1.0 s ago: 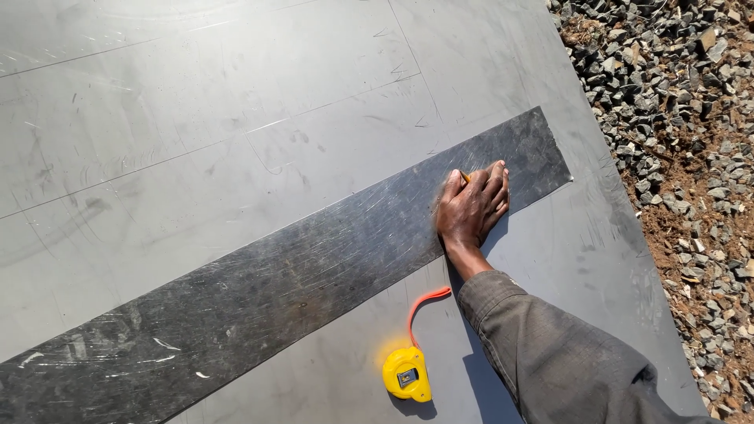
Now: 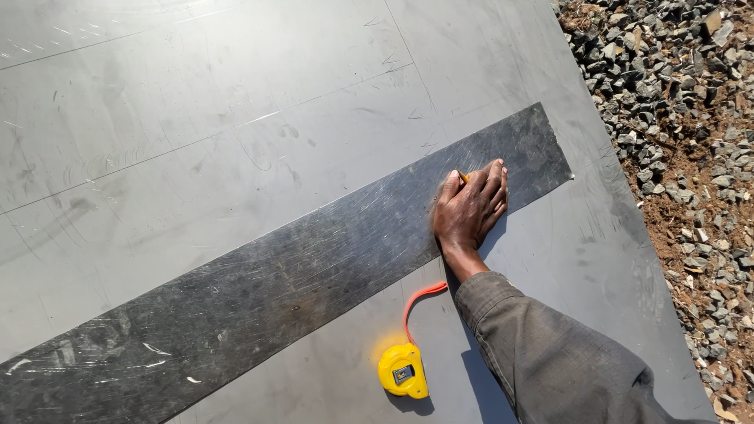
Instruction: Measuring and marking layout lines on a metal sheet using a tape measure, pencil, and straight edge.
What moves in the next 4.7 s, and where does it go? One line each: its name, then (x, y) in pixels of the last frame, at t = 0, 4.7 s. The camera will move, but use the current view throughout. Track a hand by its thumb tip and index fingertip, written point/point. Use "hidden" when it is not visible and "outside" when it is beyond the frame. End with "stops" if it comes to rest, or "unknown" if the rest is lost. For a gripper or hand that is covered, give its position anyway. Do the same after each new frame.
long dark metal straight edge: (224, 318) (195, 335)

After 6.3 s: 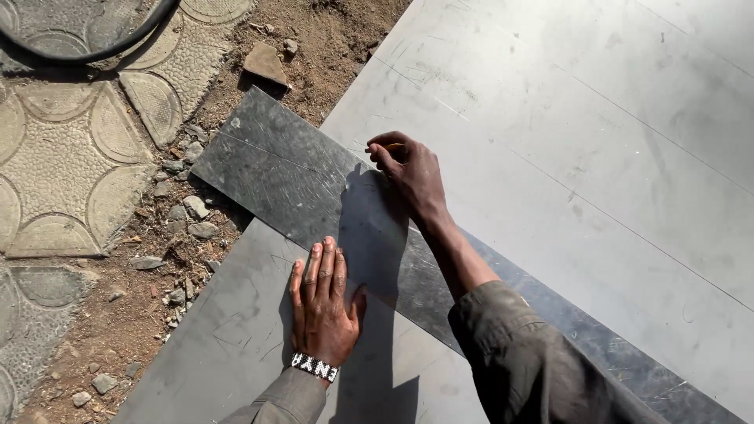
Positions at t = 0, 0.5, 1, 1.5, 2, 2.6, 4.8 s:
long dark metal straight edge: (483, 309) (439, 280) (428, 271) (421, 270) (403, 263) (462, 284) (517, 318)
short yellow pencil: (386, 147) (375, 115) (351, 145) (346, 137) (321, 122) (384, 152) outside
left hand: (364, 286)/(342, 248) (357, 276)/(334, 245) (355, 276)/(334, 244) (353, 275)/(334, 238) (352, 272)/(330, 238) (344, 273)/(334, 244) unknown
right hand: (371, 149)/(372, 149) (358, 125)/(360, 143) (357, 145)/(355, 150) (348, 138)/(354, 151) (326, 125)/(321, 130) (388, 152)/(384, 160) outside

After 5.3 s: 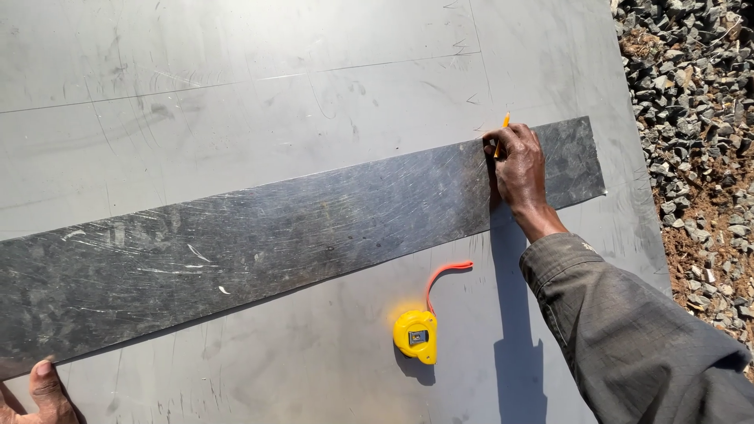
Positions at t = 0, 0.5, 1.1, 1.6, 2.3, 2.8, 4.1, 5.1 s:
long dark metal straight edge: (230, 251) (234, 251) (238, 252) (239, 252) (234, 252) (228, 254) (230, 245) (186, 260)
short yellow pencil: (503, 130) (501, 130) (528, 125) (503, 126) (516, 121) (501, 123) (196, 178) outside
left hand: (57, 337)/(25, 344) (190, 296)/(160, 270) (323, 257)/(249, 204) (324, 257)/(251, 203) (322, 256)/(249, 204) (319, 255)/(241, 205) (304, 256)/(216, 232) (279, 241)/(199, 214)
right hand: (487, 150)/(485, 140) (496, 153)/(483, 145) (515, 118)/(504, 117) (491, 121)/(487, 136) (501, 122)/(499, 133) (486, 123)/(485, 136) (175, 189)/(182, 197) outside

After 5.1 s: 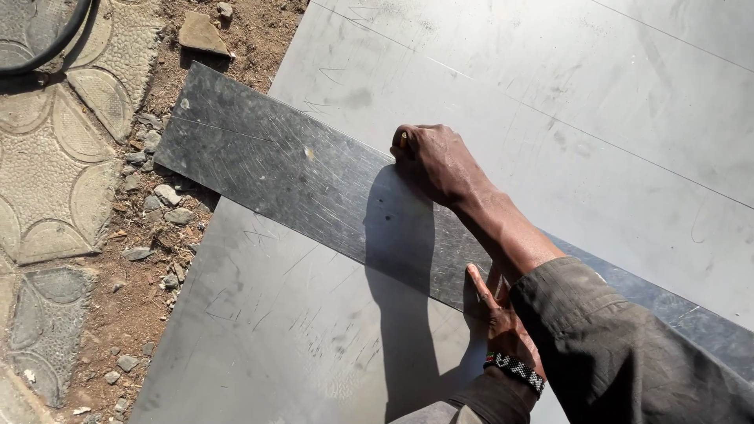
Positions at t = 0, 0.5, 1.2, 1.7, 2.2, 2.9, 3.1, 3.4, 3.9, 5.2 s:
long dark metal straight edge: (471, 259) (476, 265) (554, 315) (572, 326) (587, 340) (530, 316) (505, 289) (540, 325) (480, 378) (410, 362)
short yellow pencil: (403, 139) (440, 169) outside outside outside outside (720, 409) (595, 274) (589, 394) hidden
left hand: (559, 307)/(526, 242) (568, 325)/(535, 264) (586, 354)/(543, 271) (598, 358)/(551, 274) (549, 314)/(512, 271) (359, 265)/(350, 255) (392, 276)/(362, 278) (386, 280)/(374, 283) (330, 338)/(331, 340) (280, 343)/(283, 346)
right hand: (398, 153)/(398, 156) (443, 182)/(448, 188) (744, 327)/(735, 316) outside outside outside (703, 420)/(704, 390) (576, 309)/(579, 275) outside/(576, 390) unknown

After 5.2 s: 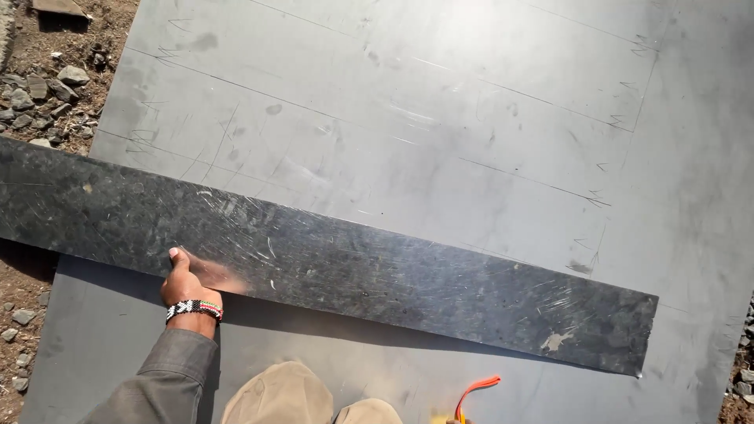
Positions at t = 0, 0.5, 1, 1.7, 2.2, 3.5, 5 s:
long dark metal straight edge: (295, 259) (296, 269) (298, 284) (322, 285) stops
short yellow pencil: hidden (531, 349) (512, 271) (467, 276) (434, 279) (469, 306) (470, 308)
left hand: (166, 249)/(178, 262) (169, 254)/(182, 275) (211, 284)/(183, 295) (413, 211)/(447, 198) (393, 232)/(382, 211) (428, 184)/(426, 175) (343, 113)/(405, 129)

